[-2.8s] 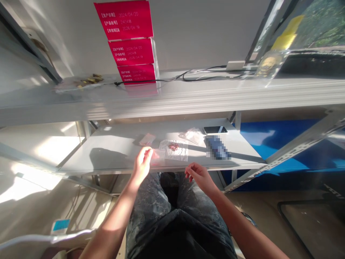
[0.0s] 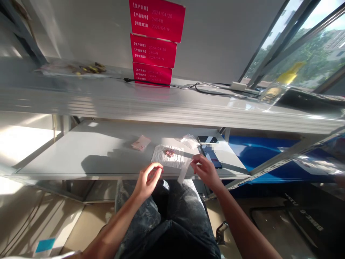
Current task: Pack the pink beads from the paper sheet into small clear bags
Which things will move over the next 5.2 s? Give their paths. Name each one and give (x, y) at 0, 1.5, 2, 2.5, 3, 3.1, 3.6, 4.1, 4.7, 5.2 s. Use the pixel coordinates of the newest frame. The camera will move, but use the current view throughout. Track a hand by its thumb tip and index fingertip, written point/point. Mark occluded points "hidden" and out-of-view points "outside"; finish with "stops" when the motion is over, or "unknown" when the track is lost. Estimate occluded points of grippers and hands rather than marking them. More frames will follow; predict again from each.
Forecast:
small clear zip bag: (185, 170) (174, 190) (169, 188) (169, 186) (169, 190) (169, 192) (171, 192) (160, 179) (154, 153) (156, 154)
left hand: (160, 170)/(162, 170) (175, 191)/(176, 189) (175, 193)/(175, 183) (174, 190)/(175, 184) (170, 195)/(175, 185) (169, 197)/(175, 188) (174, 199)/(178, 185) (165, 171)/(168, 168) (155, 154)/(158, 149) (159, 157)/(159, 147)
right hand: (191, 164)/(191, 165) (178, 194)/(173, 195) (176, 195)/(172, 193) (177, 191)/(174, 192) (176, 195)/(172, 195) (174, 197)/(171, 198) (177, 195)/(173, 195) (180, 193)/(177, 181) (179, 174)/(175, 174) (175, 154)/(175, 155)

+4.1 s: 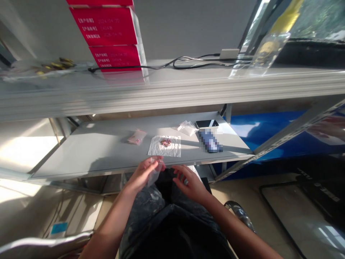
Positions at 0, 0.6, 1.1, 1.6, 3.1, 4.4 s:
small clear zip bag: (155, 170) (149, 145) (151, 146) (152, 147) (153, 148) (153, 149)
left hand: (158, 161)/(163, 158) (150, 146)/(152, 140) (155, 148)/(153, 139) (155, 150)/(154, 140) (157, 150)/(157, 144) (157, 150)/(157, 145)
right hand: (176, 180)/(172, 169) (174, 163)/(170, 163) (172, 143)/(171, 144) (171, 143)/(171, 144) (157, 144)/(158, 146) (171, 145)/(171, 146)

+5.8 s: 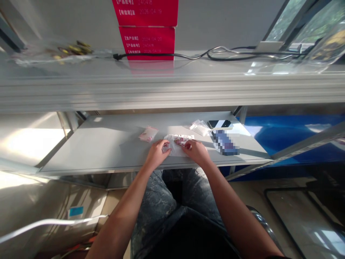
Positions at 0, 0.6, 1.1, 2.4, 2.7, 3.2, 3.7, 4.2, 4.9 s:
right hand: (184, 148)/(185, 148) (173, 144)/(172, 145) (186, 147)/(184, 144) (185, 146)/(181, 141) (184, 146)/(184, 146) (192, 142)/(190, 144) (177, 142)/(175, 147) (188, 143)/(187, 146) (172, 144)/(170, 145)

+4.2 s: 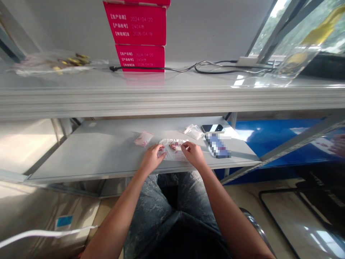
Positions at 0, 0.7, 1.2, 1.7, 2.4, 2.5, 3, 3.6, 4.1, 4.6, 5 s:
small clear zip bag: (161, 152) (161, 151) (156, 152) (169, 162) (175, 165) (175, 165) (176, 165) (180, 165) (180, 166) (180, 167) (179, 169)
left hand: (165, 153)/(165, 149) (164, 153)/(165, 148) (152, 141)/(158, 139) (169, 148)/(175, 146) (170, 158)/(169, 161) (170, 157)/(169, 161) (172, 158)/(170, 161) (178, 159)/(178, 160) (179, 161)/(178, 164) (178, 161)/(177, 166) (177, 161)/(175, 166)
right hand: (182, 147)/(181, 150) (166, 148)/(165, 149) (180, 147)/(179, 151) (172, 158)/(172, 162) (178, 162)/(181, 168) (178, 162)/(180, 167) (178, 160)/(182, 165) (181, 158)/(180, 160) (179, 160)/(179, 161) stops

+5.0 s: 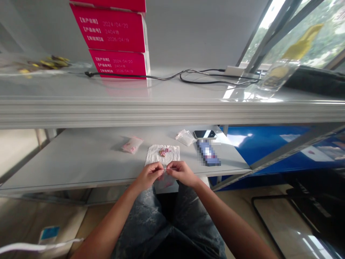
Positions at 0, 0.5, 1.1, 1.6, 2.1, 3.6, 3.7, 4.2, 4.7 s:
small clear zip bag: (165, 180) (162, 174) (162, 173) (162, 172) (132, 143) stops
small clear zip bag: hidden hidden hidden hidden hidden hidden hidden (190, 152) (165, 192)
left hand: (164, 171)/(162, 176) (159, 168)/(156, 172) (157, 165)/(155, 169) (157, 162)/(158, 164) (133, 135)/(132, 136) (152, 169)/(145, 178) (152, 170)/(146, 178) (155, 174)/(153, 178) (166, 190)/(165, 199)
right hand: (166, 171)/(167, 173) (169, 170)/(170, 171) (169, 169)/(170, 171) (171, 167)/(172, 172) (171, 165)/(170, 171) (177, 135)/(181, 137) (179, 136)/(181, 137) (190, 149)/(193, 156) (162, 196)/(164, 205)

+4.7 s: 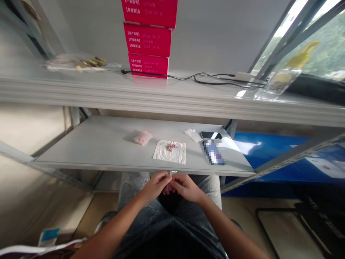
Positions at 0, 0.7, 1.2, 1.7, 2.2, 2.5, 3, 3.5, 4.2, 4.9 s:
small clear zip bag: (171, 178) (171, 180) (169, 181) (167, 177) (159, 168) (160, 149) stops
left hand: (173, 177)/(170, 185) (169, 179)/(167, 184) (178, 193)/(175, 168) (172, 179)/(174, 173) (166, 169)/(166, 162) (164, 153)/(165, 146) stops
right hand: (169, 181)/(169, 189) (173, 180)/(175, 186) (173, 179)/(175, 186) (175, 175)/(179, 186) (179, 171)/(180, 178) (181, 156)/(180, 158) (179, 147)/(178, 148) (172, 145)/(171, 150) (177, 148)/(177, 148) (179, 145)/(177, 145)

